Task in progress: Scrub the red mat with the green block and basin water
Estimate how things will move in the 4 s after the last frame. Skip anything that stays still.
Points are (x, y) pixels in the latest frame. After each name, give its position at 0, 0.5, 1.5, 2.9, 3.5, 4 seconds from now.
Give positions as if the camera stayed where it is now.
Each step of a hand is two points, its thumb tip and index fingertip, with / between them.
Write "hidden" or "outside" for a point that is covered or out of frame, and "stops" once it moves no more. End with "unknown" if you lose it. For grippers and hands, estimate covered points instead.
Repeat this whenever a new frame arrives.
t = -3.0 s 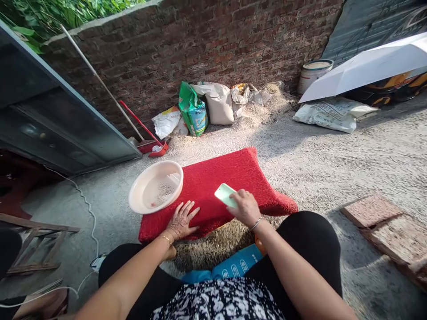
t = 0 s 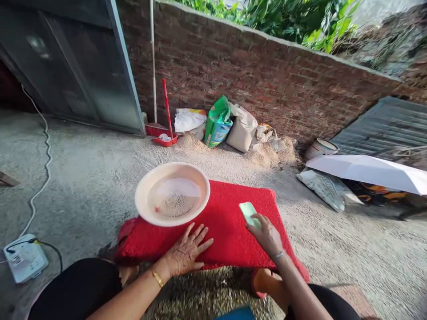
light green scrub brush: hidden (260, 207) (286, 212) (242, 234) (267, 234) (292, 234)

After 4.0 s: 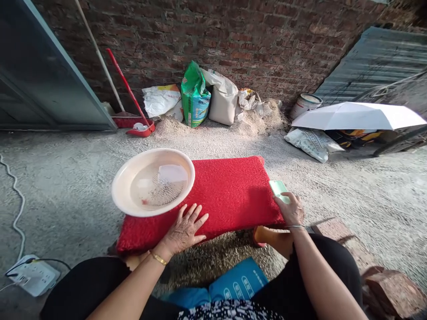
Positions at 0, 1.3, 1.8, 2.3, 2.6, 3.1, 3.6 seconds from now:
light green scrub brush: (280, 192) (230, 207) (217, 211) (203, 215) (220, 208) (195, 222) (218, 203)
left hand: (205, 237)/(208, 216) (202, 242)/(204, 220) (198, 230)/(198, 219) (188, 223)/(191, 214) (184, 223)/(187, 215) (178, 220)/(181, 212) (180, 218)/(182, 210)
right hand: (274, 195)/(280, 196) (231, 221)/(229, 216) unknown

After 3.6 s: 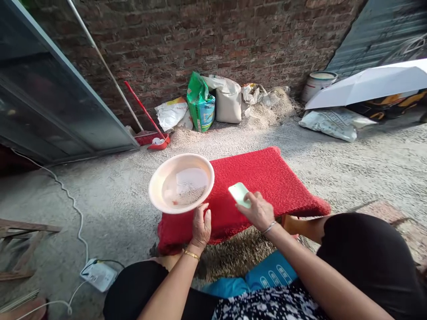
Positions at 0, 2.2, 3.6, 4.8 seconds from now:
light green scrub brush: (241, 196) (237, 204) (235, 192) (231, 178)
left hand: (208, 212)/(208, 205) (223, 218)/(220, 210) stops
right hand: (238, 204)/(245, 201) (228, 216)/(232, 210) (235, 201)/(241, 198) (229, 186)/(235, 184)

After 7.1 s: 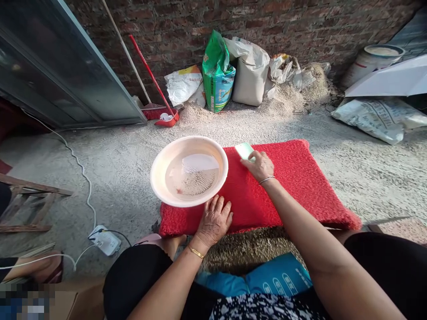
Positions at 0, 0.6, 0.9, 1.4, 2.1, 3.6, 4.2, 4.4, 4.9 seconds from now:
light green scrub brush: (245, 152) (304, 144) (326, 158) (273, 158) (263, 178) hidden (246, 145) (297, 142) (239, 178)
right hand: (242, 159)/(250, 159) (296, 151)/(305, 152) (319, 163)/(328, 167) (272, 169)/(278, 165) (264, 188)/(268, 183) unknown

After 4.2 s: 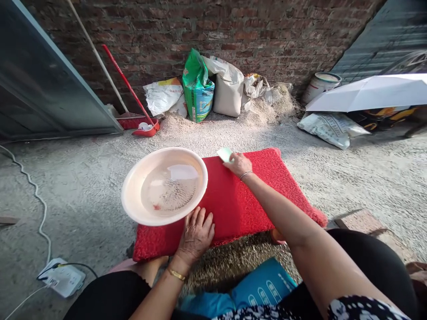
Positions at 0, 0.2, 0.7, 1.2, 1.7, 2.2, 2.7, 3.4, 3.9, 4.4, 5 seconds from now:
light green scrub brush: (225, 156) (270, 151) (220, 188) (304, 178) (213, 176) (299, 170) (222, 201) (276, 180) (249, 176) (305, 185) (229, 213)
right hand: (224, 163)/(230, 161) (265, 157)/(272, 157) (220, 196)/(227, 193) (295, 183)/(301, 186) (210, 185)/(217, 182) (291, 174)/(299, 177) (223, 212)/(229, 206) (271, 189)/(278, 190) (245, 186)/(251, 184) (298, 192)/(306, 194) (234, 226)/(237, 220)

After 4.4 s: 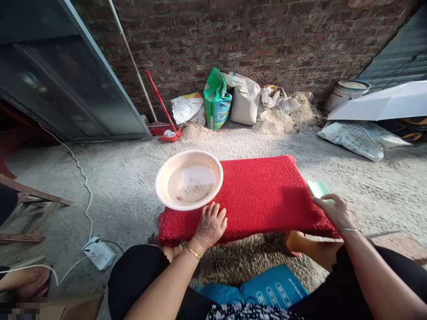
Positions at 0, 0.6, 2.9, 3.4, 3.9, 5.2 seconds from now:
light green scrub brush: (320, 191) (241, 210) hidden hidden (351, 241) (311, 168)
right hand: (312, 198)/(320, 201) (245, 221)/(249, 217) unknown

